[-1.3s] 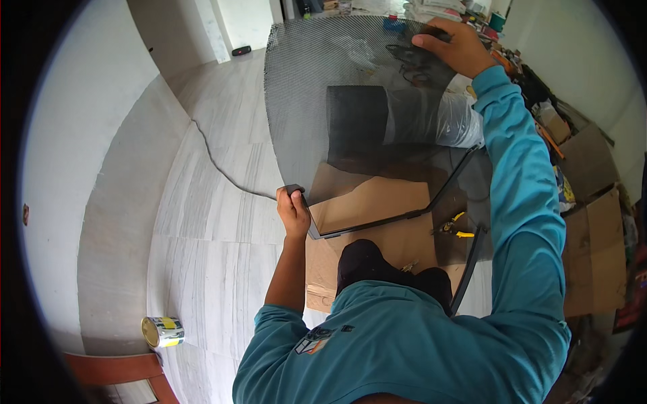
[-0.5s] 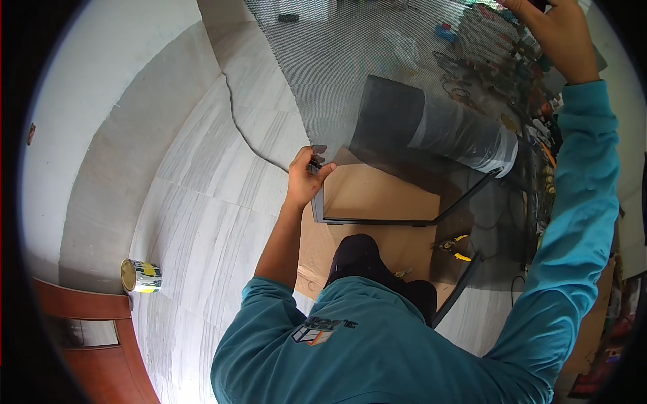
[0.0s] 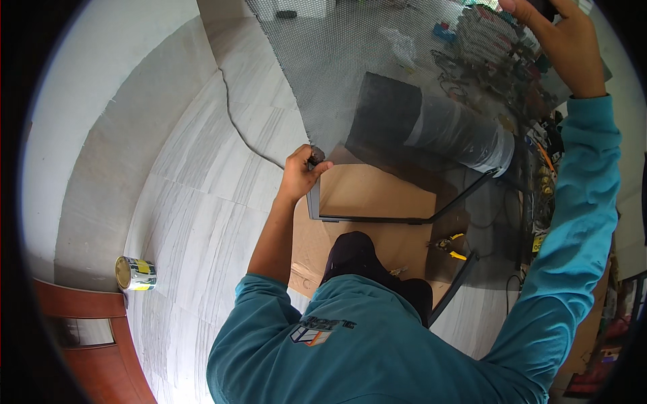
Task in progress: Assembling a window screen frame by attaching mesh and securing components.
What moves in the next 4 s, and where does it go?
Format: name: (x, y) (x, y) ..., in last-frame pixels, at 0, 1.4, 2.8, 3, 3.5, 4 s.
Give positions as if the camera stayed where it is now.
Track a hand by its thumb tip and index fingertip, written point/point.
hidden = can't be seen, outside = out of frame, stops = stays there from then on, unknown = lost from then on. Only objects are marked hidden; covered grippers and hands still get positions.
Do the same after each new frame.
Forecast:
black mesh sheet: (404, 76) (433, 90) (420, 94) (421, 96) (422, 105) (425, 113)
three-sided aluminum screen frame: (374, 220) (394, 220) (396, 222) stops
right hand: (500, 2)/(531, 10) (506, 26)/(531, 36) (530, 77)/(548, 79) (533, 82)/(553, 84) (539, 102)/(561, 99) (542, 116)/(562, 110)

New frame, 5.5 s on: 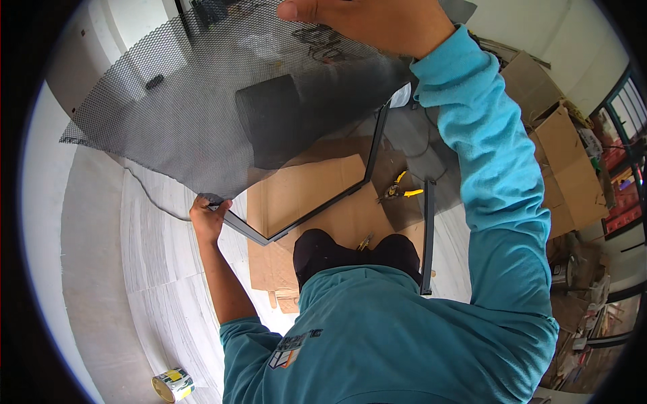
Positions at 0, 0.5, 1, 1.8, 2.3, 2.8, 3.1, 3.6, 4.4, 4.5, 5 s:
black mesh sheet: (258, 93) (252, 108) (257, 107) (260, 116) (264, 139) (262, 144) (263, 146) (272, 155) (296, 172) (298, 171) (288, 171)
three-sided aluminum screen frame: (319, 210) (313, 212) (301, 217) (319, 206) (313, 209) (302, 210) (299, 210) (301, 208) (324, 200) (325, 199) (314, 199)
left hand: (227, 204)/(216, 202) (227, 203)/(219, 200) (229, 204)/(221, 199) (225, 205)/(190, 192) (225, 205)/(207, 191) (225, 203)/(214, 195) (226, 202)/(218, 197) stops
right hand: (285, 11)/(351, 8) (295, 16)/(345, 8) (301, 16)/(332, 10) (248, 42)/(301, 24) (250, 64)/(294, 50) (260, 88)/(295, 72) (258, 87)/(295, 72) (268, 108)/(293, 89) (285, 145)/(296, 133) (290, 146)/(294, 132) (312, 129)/(327, 118)

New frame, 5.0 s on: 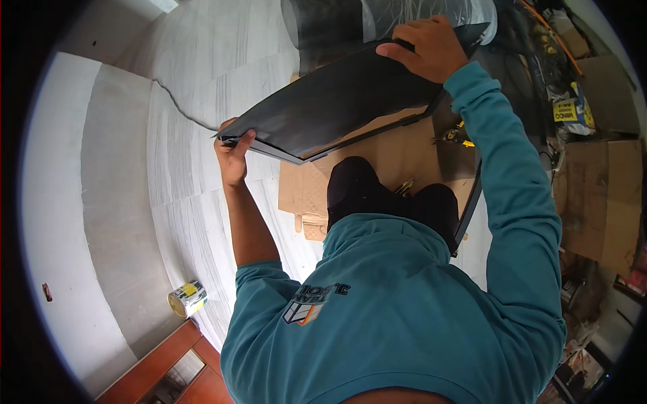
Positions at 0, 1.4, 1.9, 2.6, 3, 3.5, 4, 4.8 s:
black mesh sheet: (339, 101) (362, 106) (357, 107) (338, 116) (347, 125) (357, 150) (353, 144) (334, 153)
three-sided aluminum screen frame: (366, 135) (374, 128) (367, 130) (348, 132) (352, 126) (341, 111) (334, 110) (322, 117)
left hand: (252, 132)/(245, 123) (236, 132)/(239, 122) (243, 131)/(235, 123) (250, 132)/(247, 125) (257, 163)/(256, 154) (283, 227)/(271, 212) (281, 227)/(269, 208) (286, 189)/(266, 180)
right hand: (381, 54)/(402, 41) (372, 78)/(399, 70) (376, 79)/(395, 71) (386, 85)/(405, 80) (427, 114)/(416, 102) (434, 127)/(404, 123) (432, 130)/(412, 115) (362, 131)/(355, 122)

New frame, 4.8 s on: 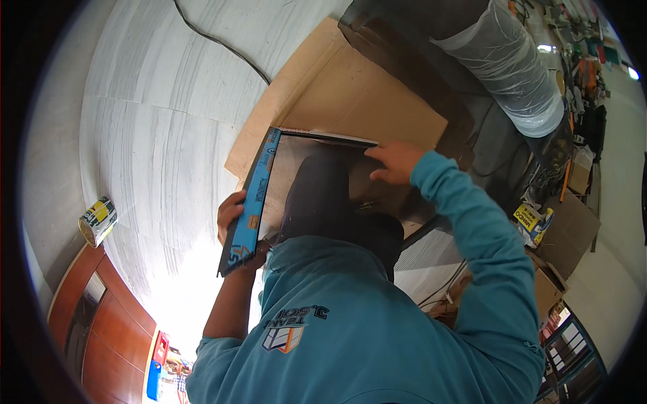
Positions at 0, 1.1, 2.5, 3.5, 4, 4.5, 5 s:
black mesh sheet: (339, 202) (355, 211) (359, 199) (345, 181) (349, 183) stops
three-sided aluminum screen frame: (349, 140) (349, 141) (357, 136) (355, 134) (357, 130) (359, 126) (357, 120)
left hand: (271, 244)/(241, 205) (334, 153)/(337, 146) (362, 27)/(353, 16) outside unknown
right hand: (375, 173)/(371, 149) (332, 144)/(337, 137) (329, 146)/(333, 146) (329, 145)/(334, 139) stops

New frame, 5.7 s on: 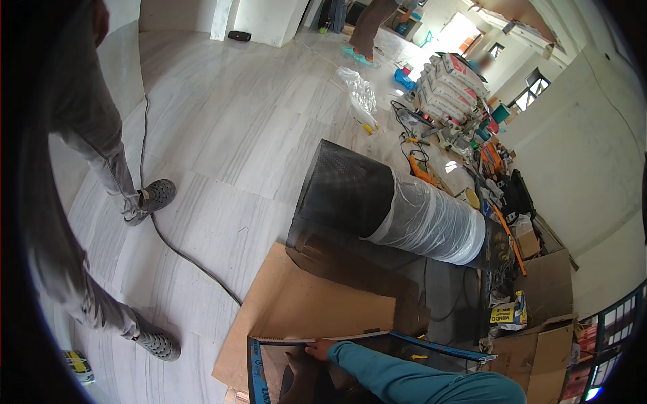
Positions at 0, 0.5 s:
black mesh sheet: (339, 382) (310, 385)
three-sided aluminum screen frame: (321, 340) (329, 382)
right hand: (304, 349)/(308, 343) (319, 342)/(319, 334)

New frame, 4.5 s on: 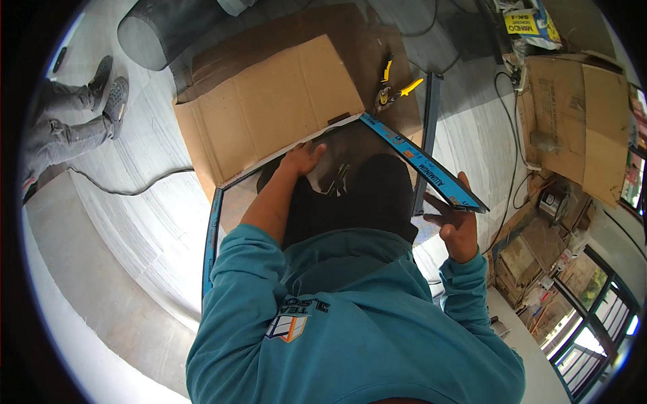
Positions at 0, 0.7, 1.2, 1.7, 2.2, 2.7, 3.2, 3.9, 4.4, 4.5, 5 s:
black mesh sheet: (334, 197) (330, 197) (334, 195) (342, 190) (373, 186) (353, 209) (344, 207) (344, 210) (327, 208) (323, 208) (311, 208)
three-sided aluminum screen frame: (288, 149) (280, 146) (286, 143) (302, 140) (347, 152) (335, 162) (313, 159) (317, 163) (288, 160) (283, 158) (274, 155)
left hand: (322, 146)/(307, 140) (321, 149)/(311, 144) (342, 143)/(335, 138) (346, 141)/(336, 134) (429, 234)/(436, 183) (416, 229)/(435, 190) (413, 232)/(428, 193) (416, 232)/(431, 196) (332, 158)/(316, 145) (321, 153)/(302, 145) (319, 155)/(300, 147)
right hand: (447, 231)/(459, 173) (439, 225)/(465, 175) (442, 226)/(463, 175) (446, 230)/(459, 181) (441, 233)/(452, 172) (438, 229)/(456, 168) (440, 217)/(449, 168) (443, 221)/(447, 169) (447, 225)/(451, 174) stops

